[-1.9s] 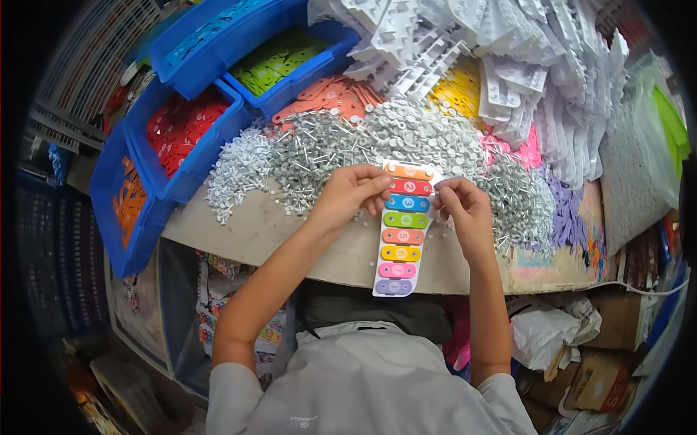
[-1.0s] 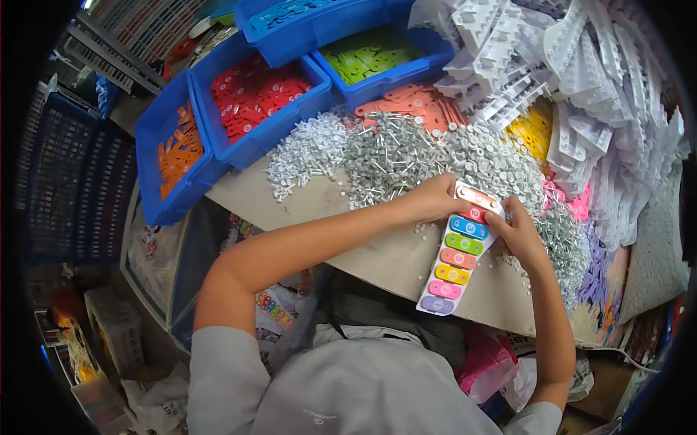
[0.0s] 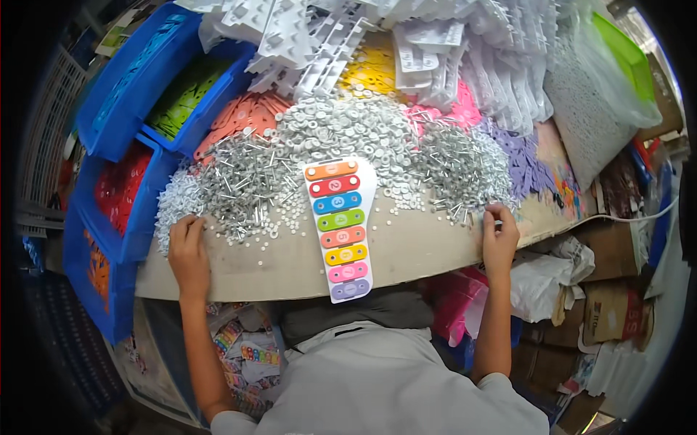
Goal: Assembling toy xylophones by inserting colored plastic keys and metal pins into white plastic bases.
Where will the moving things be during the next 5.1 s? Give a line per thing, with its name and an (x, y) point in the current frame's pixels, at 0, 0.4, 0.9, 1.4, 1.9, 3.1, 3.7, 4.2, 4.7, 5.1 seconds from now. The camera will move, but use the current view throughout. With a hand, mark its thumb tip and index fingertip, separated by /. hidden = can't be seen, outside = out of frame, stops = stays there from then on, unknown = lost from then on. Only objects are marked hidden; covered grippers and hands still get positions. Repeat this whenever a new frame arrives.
left hand: (197, 234)/(199, 221) (198, 234)/(196, 229) (192, 233)/(192, 228) (310, 212)/(311, 208) (333, 200)/(319, 187) (206, 220)/(205, 215) (199, 237)/(198, 231) (292, 255)/(292, 249) (321, 226)/(328, 222) (329, 216)/(320, 207)
right hand: (491, 210)/(489, 211) (481, 213)/(479, 207) (478, 210)/(479, 205) (373, 196)/(367, 195) (367, 195)/(386, 172) (399, 197)/(402, 188) (488, 210)/(491, 206) (485, 208)/(486, 204) (390, 220)/(389, 216) (374, 220)/(377, 217)

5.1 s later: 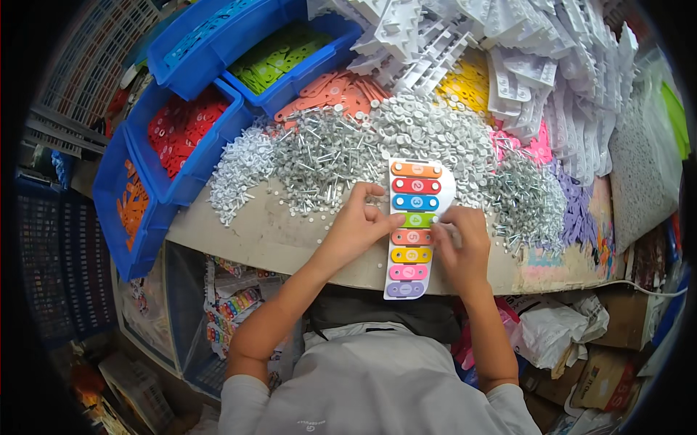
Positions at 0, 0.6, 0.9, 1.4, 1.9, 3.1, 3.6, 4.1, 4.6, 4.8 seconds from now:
left hand: (398, 212)/(389, 201) (409, 217)/(401, 209) (396, 221)/(391, 213) (306, 237)/(308, 234) (254, 202)/(253, 194) (374, 237)/(375, 229) (407, 236)/(386, 212) (416, 237)/(406, 205) (258, 192)/(250, 186) (247, 194)/(244, 190)
right hand: (438, 227)/(444, 225) (427, 219)/(426, 220) (439, 221)/(437, 222) (535, 250)/(536, 249) (520, 251)/(521, 249) (430, 232)/(441, 235) (425, 233)/(427, 251) (428, 231)/(428, 248) (467, 235)/(458, 238) (453, 247)/(450, 250)

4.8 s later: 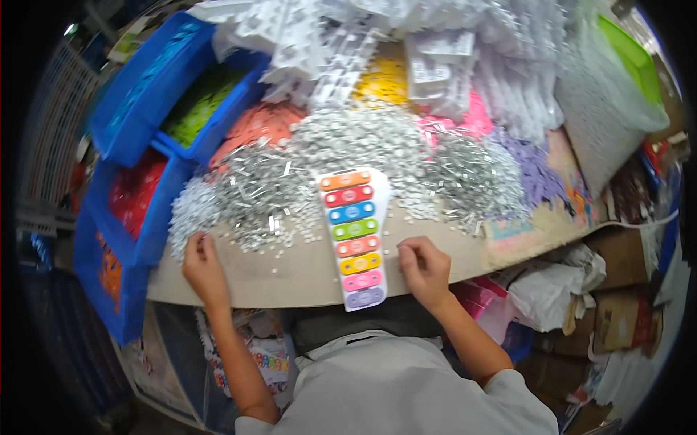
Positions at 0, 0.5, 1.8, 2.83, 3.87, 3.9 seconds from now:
toy xylophone with colored keys: (356, 237) (356, 237) (362, 237) (370, 231) (354, 236) (354, 236)
left hand: (207, 238)/(204, 235) (253, 262)/(254, 254) (355, 263)/(340, 244) (364, 260)/(355, 246) (204, 246)/(202, 241) (209, 248)/(207, 243)
right hand: (410, 245)/(408, 248) (510, 225)/(514, 224) (385, 264)/(389, 258) (385, 252)/(384, 249) (522, 225)/(524, 226) (522, 223)/(523, 226)

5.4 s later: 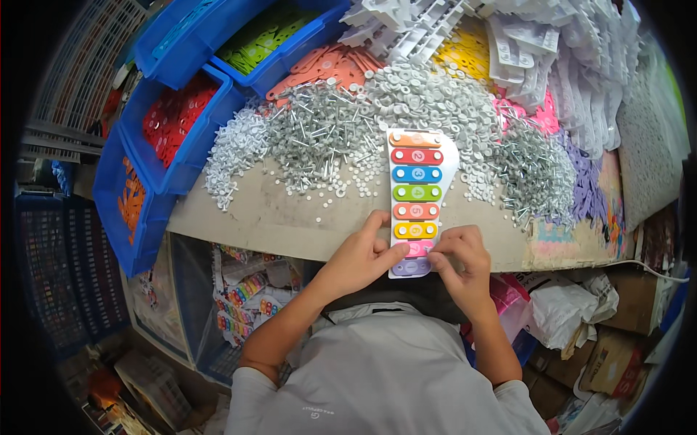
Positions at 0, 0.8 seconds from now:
left hand: (406, 249)/(395, 221) (416, 245)/(410, 213)

